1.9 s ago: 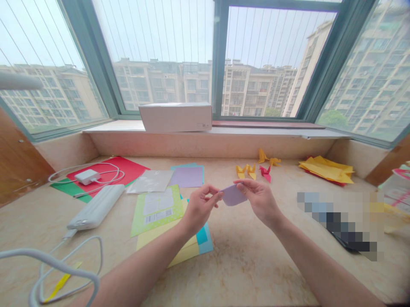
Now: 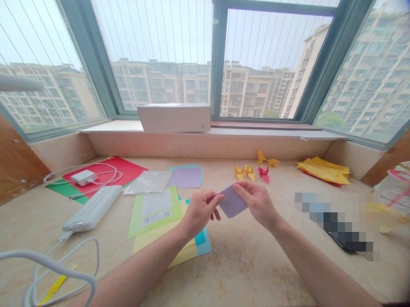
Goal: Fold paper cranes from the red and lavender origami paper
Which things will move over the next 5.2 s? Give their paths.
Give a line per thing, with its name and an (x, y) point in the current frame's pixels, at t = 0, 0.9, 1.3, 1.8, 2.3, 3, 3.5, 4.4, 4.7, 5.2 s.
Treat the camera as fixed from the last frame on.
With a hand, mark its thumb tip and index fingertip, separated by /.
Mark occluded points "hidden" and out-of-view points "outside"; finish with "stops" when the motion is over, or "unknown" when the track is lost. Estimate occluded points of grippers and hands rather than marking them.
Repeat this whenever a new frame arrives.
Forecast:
folded lavender origami paper: (233, 201) (233, 201) (233, 200) (236, 196) (236, 199) (224, 196) (219, 186) stops
right hand: (234, 186)/(231, 189) (235, 186)/(233, 187) (236, 186)/(235, 187) (242, 183)/(241, 184) (240, 184)/(238, 186) (230, 192)/(227, 194) (225, 197)/(227, 209) (226, 194)/(228, 207) (227, 193)/(228, 207) (228, 190)/(230, 205)

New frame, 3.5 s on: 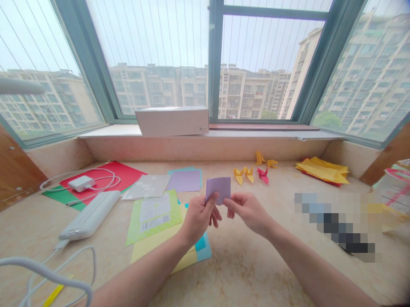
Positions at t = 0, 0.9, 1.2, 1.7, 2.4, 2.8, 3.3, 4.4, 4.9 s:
folded lavender origami paper: (218, 189) (221, 189) (219, 187) (221, 189) (220, 186) (222, 200) (225, 207) (231, 214) (232, 208)
left hand: (219, 193)/(219, 213) (222, 196)/(223, 215) (221, 195)/(222, 216) (222, 196)/(225, 216) (211, 187)/(221, 198) (220, 198)/(222, 202) (224, 201)/(226, 206) (225, 198)/(229, 207) (225, 197)/(229, 202)
right hand: (224, 200)/(226, 212) (225, 197)/(228, 210) (226, 196)/(228, 210) (227, 193)/(230, 209) (227, 193)/(220, 196) (235, 196)/(228, 176) (232, 193)/(233, 188) (237, 196)/(234, 200) (234, 189)/(235, 172)

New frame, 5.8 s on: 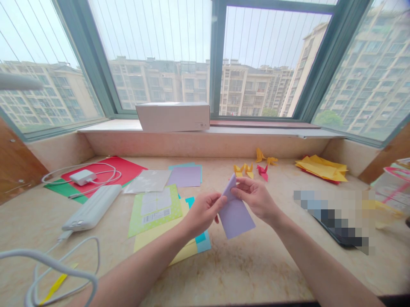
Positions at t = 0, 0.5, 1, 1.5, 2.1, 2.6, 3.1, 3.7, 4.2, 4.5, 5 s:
folded lavender origami paper: (234, 210) (236, 216) (236, 217) (237, 221) (235, 219) (232, 212) (231, 198) (218, 190) (224, 198) (221, 202) (221, 205)
left hand: (230, 198)/(228, 209) (232, 202)/(226, 216) (233, 204)/(226, 217) (234, 208)/(226, 220) (232, 205)/(227, 219) (229, 200)/(226, 213) (223, 191)/(222, 203) (217, 185)/(218, 191) (221, 192)/(221, 195) (218, 188)/(219, 195) (218, 187)/(219, 197)
right hand: (232, 190)/(230, 183) (236, 185)/(235, 185) (238, 183)/(238, 184) (237, 183)/(236, 185) (239, 180)/(231, 181) (235, 183)/(226, 189) (232, 188)/(229, 192) (225, 204)/(217, 195) (228, 190)/(234, 177) (231, 197)/(220, 190) (237, 204)/(219, 194)

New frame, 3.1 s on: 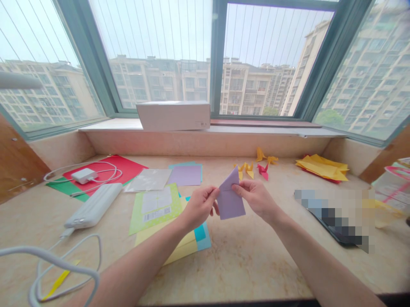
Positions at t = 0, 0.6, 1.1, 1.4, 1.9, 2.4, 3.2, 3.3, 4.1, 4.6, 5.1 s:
folded lavender origami paper: (231, 196) (218, 189) (224, 196) (221, 200) (221, 204) (218, 196) (229, 194) (229, 195) (239, 211) (239, 210) (230, 196)
left hand: (223, 190)/(222, 201) (217, 183)/(218, 189) (221, 190)/(221, 194) (218, 187)/(219, 193) (218, 186)/(219, 196) (212, 181)/(211, 184) (227, 192)/(229, 202) (226, 192)/(229, 202) (236, 207)/(231, 219) (236, 207)/(231, 219) (226, 194)/(225, 204)
right hand: (232, 186)/(229, 190) (225, 203)/(217, 193) (228, 189)/(234, 175) (231, 195)/(220, 189) (237, 202)/(219, 193) (227, 193)/(231, 170) (231, 188)/(227, 175) (231, 188)/(228, 175) (236, 181)/(232, 180) (237, 180)/(233, 181) (227, 190)/(224, 196)

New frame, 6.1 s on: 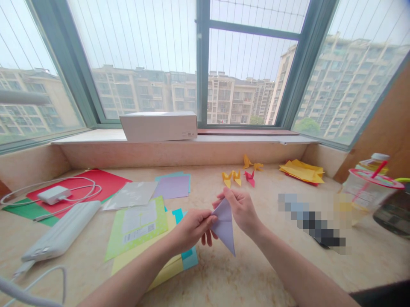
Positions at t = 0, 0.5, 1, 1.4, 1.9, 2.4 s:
folded lavender origami paper: (224, 224) (220, 214) (212, 202) (215, 206) (216, 201) (216, 201)
left hand: (220, 217)/(214, 232) (215, 209)/(211, 224) (211, 203)/(207, 214) (211, 204)/(209, 215) (208, 200)/(206, 211) (205, 198)/(203, 207)
right hand: (224, 187)/(217, 199) (225, 187)/(216, 201) (212, 201)/(210, 215) (213, 200)/(211, 211) (214, 197)/(210, 205) (215, 195)/(212, 203)

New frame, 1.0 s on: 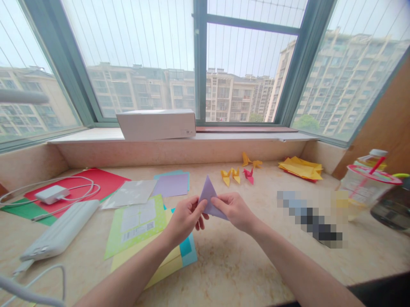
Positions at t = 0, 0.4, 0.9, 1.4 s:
right hand: (210, 199)/(209, 213) (211, 198)/(209, 209) (213, 195)/(209, 203) (214, 193)/(210, 201)

